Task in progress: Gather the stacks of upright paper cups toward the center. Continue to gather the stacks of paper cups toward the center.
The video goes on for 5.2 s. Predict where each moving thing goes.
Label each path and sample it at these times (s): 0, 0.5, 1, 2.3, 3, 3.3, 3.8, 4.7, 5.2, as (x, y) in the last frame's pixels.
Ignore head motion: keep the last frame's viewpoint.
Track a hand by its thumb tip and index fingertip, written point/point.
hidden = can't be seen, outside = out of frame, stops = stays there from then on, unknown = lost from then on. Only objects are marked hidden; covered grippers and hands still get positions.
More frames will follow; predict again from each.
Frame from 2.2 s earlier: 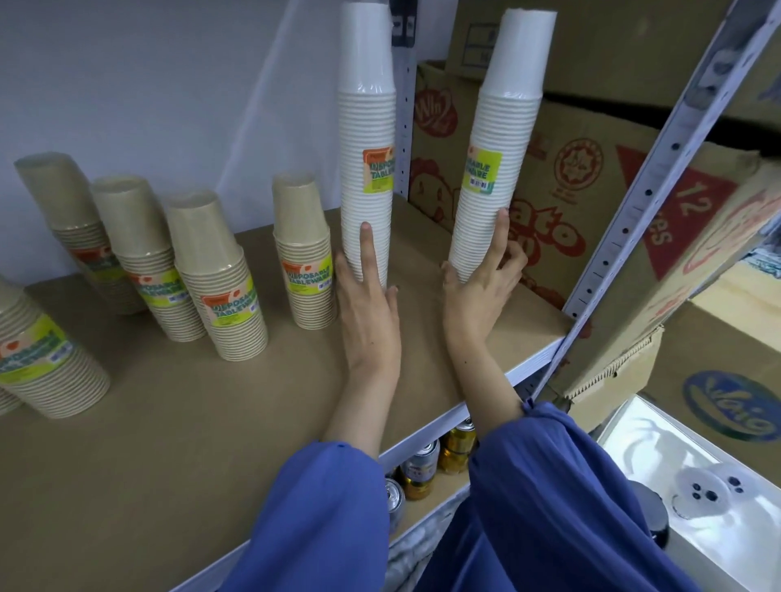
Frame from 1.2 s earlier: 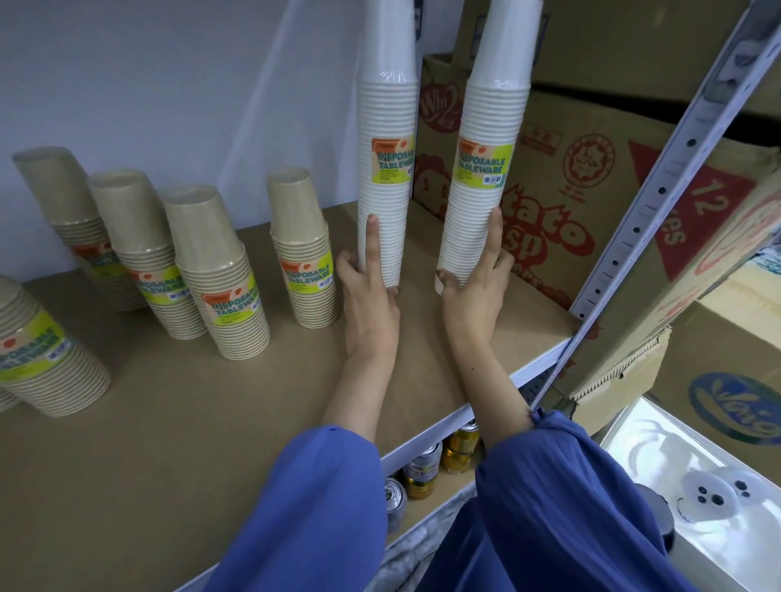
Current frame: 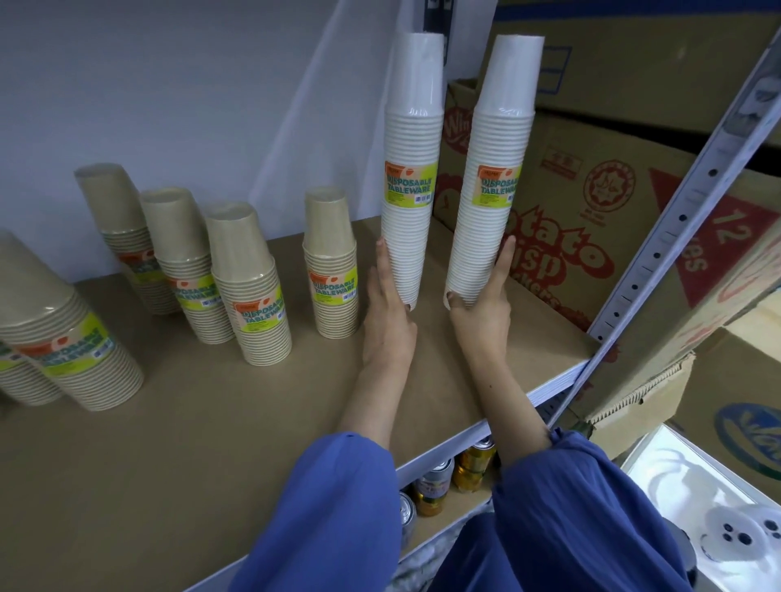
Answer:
tall white paper cup stack: (495, 177) (488, 186) (387, 278) stops
short brown paper cup stack: (22, 376) (22, 376) (22, 376) outside outside outside outside outside outside
short brown paper cup stack: (59, 327) (59, 327) (59, 327) (72, 319) (111, 292) (112, 291) (121, 298) (90, 288) (88, 288)
left hand: (401, 314)/(378, 239) (380, 346)/(381, 301) (175, 453)/(184, 414) (55, 431)/outside (69, 398)/(59, 324) (74, 399)/(61, 326) (45, 406)/(2, 330) (53, 375)/outside (51, 373)/outside
right hand: (454, 292)/(514, 235) (435, 306)/(501, 274) (330, 390)/(357, 349) (92, 400)/(117, 284) (115, 370)/(156, 273) (114, 370)/(154, 275) (121, 378)/(158, 282) (106, 364)/(126, 264) (101, 366)/(123, 265)

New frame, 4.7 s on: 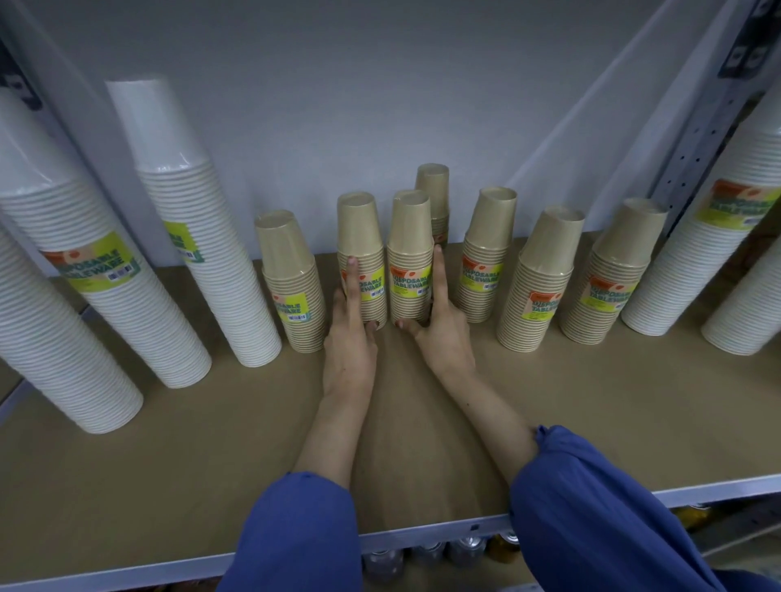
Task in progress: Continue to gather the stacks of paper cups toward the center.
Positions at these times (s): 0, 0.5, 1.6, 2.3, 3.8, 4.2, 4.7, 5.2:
short brown paper cup stack: (292, 283) (292, 283) (296, 282) (310, 268) (347, 295) (350, 296) (356, 293) (361, 292)
short brown paper cup stack: (362, 260) (361, 258) (358, 211) stops
short brown paper cup stack: (410, 259) (407, 258) (405, 203) stops
short brown paper cup stack: (486, 255) (486, 255) (484, 254) (485, 250) (415, 290) (412, 290) (413, 286) (416, 285)
left hand: (371, 318)/(346, 257) (368, 316)/(341, 256) (319, 349)/(290, 292) (318, 332)/(285, 270) (373, 355)/(319, 290) (373, 356)/(336, 290) (374, 352)/(336, 285) (378, 348)/(346, 283)
right hand: (399, 319)/(442, 244) (396, 319)/(435, 245) (441, 321)/(491, 260) (465, 305)/(497, 239) (415, 351)/(437, 271) (399, 344)/(436, 269) (409, 343)/(437, 264) (412, 342)/(444, 263)

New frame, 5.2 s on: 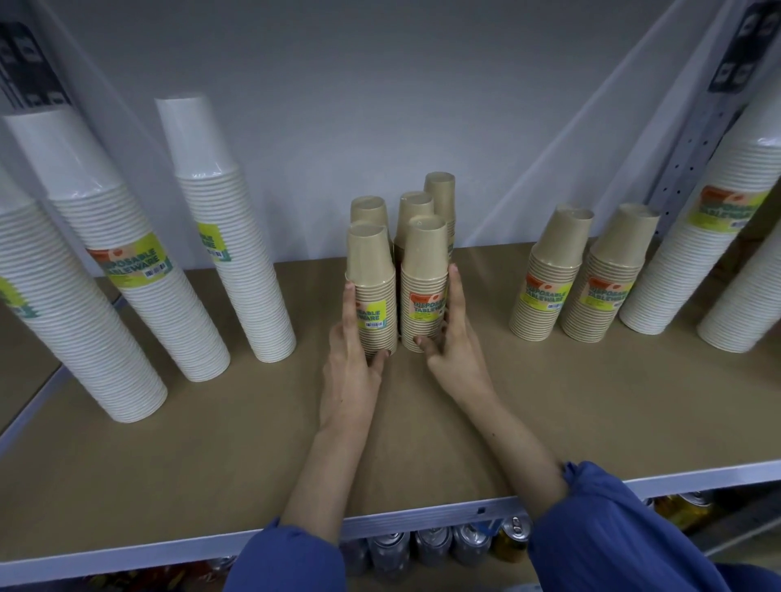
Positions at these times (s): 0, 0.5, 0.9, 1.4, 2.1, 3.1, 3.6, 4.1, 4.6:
short brown paper cup stack: (372, 290) (361, 240) stops
short brown paper cup stack: (423, 284) (421, 231) stops
short brown paper cup stack: (550, 275) (550, 275) (550, 275) (553, 270) (459, 316) (374, 328) stops
short brown paper cup stack: (608, 273) (608, 273) (608, 273) (608, 273) (519, 308) (435, 318) stops
left hand: (388, 344)/(360, 280) (418, 358)/(396, 305) (552, 340)/(538, 272) (555, 327)/(547, 257) (475, 388)/(428, 311) (391, 395)/(359, 325) (398, 387)/(363, 320) stops
right hand: (419, 339)/(451, 263) (500, 339)/(535, 282) (580, 331)/(656, 266) (583, 324)/(648, 255) (503, 361)/(556, 285) (423, 379)/(463, 297) stops

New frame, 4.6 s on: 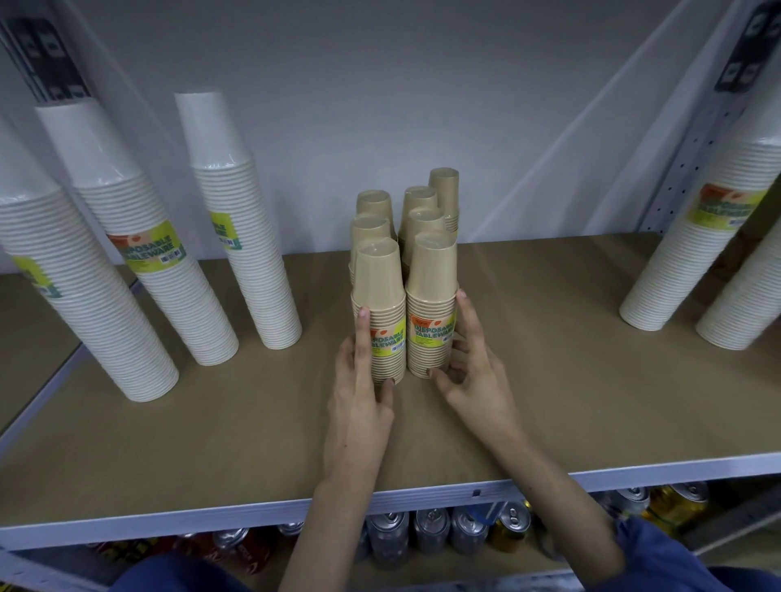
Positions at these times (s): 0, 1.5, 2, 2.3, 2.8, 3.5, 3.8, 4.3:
short brown paper cup stack: (445, 199) (446, 218) (458, 224) (508, 247) (504, 331) (413, 347) (411, 344) (412, 341)
short brown paper cup stack: (431, 305) (440, 279) stops
left hand: (394, 374)/(365, 310) (503, 368)/(507, 347) (506, 370)/(510, 350) (502, 367)/(507, 349) (411, 419)/(419, 406) (350, 405)/(355, 393) stops
right hand: (427, 365)/(460, 288) (428, 267)/(464, 213) (442, 271)/(474, 210) (487, 302)/(533, 229) (477, 397)/(539, 314) (399, 416)/(443, 326) stops

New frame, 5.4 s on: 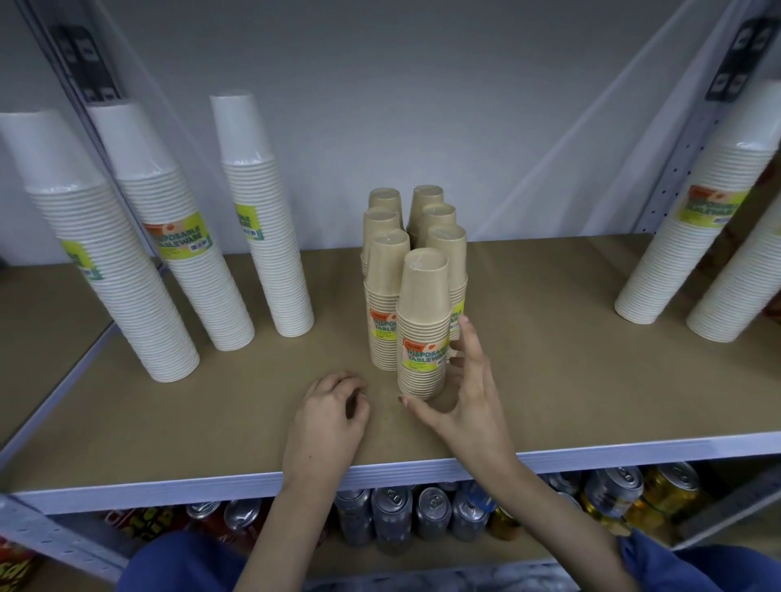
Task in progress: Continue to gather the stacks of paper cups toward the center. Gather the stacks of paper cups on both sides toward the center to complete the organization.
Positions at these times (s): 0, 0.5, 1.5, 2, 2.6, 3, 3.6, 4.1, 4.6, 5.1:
tall white paper cup stack: (265, 220) (265, 220) (269, 211) (305, 209) (291, 210) (296, 206) (303, 197) (305, 196) stops
tall white paper cup stack: (177, 234) (177, 234) (189, 224) (243, 219) (233, 222) (237, 214) (246, 201) (247, 200) (241, 199) (236, 204)
left hand: (358, 389)/(362, 374) (244, 379)/(215, 332) (255, 326)/(191, 286) (297, 318)/(236, 271) (287, 329)/(245, 272) (277, 322)/(230, 262) (286, 304)/(244, 248) (287, 301)/(248, 247) (284, 307)/(251, 254) (207, 390)/(206, 385)
right hand: (399, 398)/(454, 317) (312, 380)/(341, 314) (278, 305)/(292, 241) (290, 299)/(322, 240) (294, 307)/(322, 247) (306, 303)/(318, 243) (308, 292)/(322, 237) (307, 291)/(322, 236) (305, 298)/(333, 242) (262, 340)/(270, 305)

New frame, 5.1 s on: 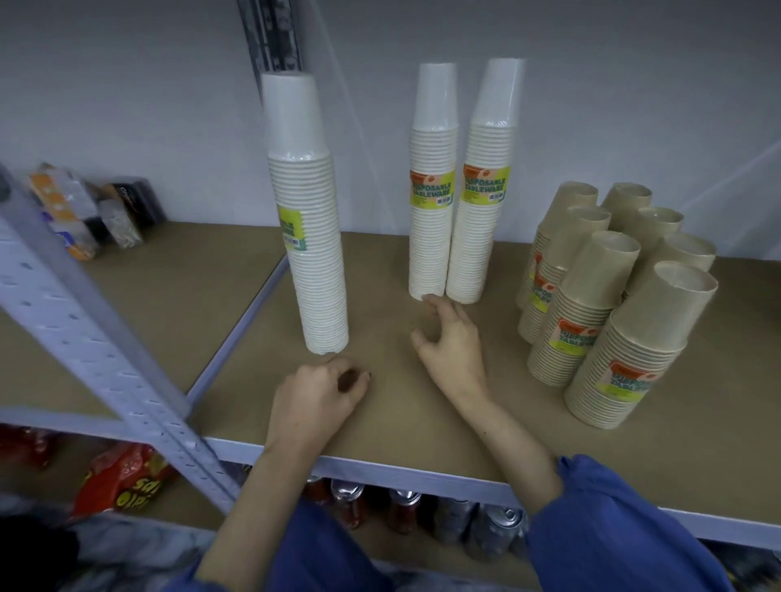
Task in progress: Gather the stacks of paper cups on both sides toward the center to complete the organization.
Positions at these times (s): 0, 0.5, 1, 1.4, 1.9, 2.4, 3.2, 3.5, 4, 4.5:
tall white paper cup stack: (307, 220) (309, 218) (382, 216) (443, 213) (439, 208) stops
left hand: (365, 371)/(360, 365) (298, 374)/(295, 358) (335, 357)/(334, 336) (390, 349)/(386, 325) (391, 348)/(389, 330) (393, 349)/(389, 332) (392, 347)/(389, 327) (390, 353)/(388, 332) (706, 447)/(698, 424) outside
right hand: (415, 328)/(424, 293) (288, 323)/(326, 245) (364, 318)/(405, 249) (414, 314)/(467, 246) (415, 312)/(458, 247) (415, 315)/(462, 248) (416, 315)/(453, 246) (422, 331)/(459, 259) (749, 428)/(733, 424) outside

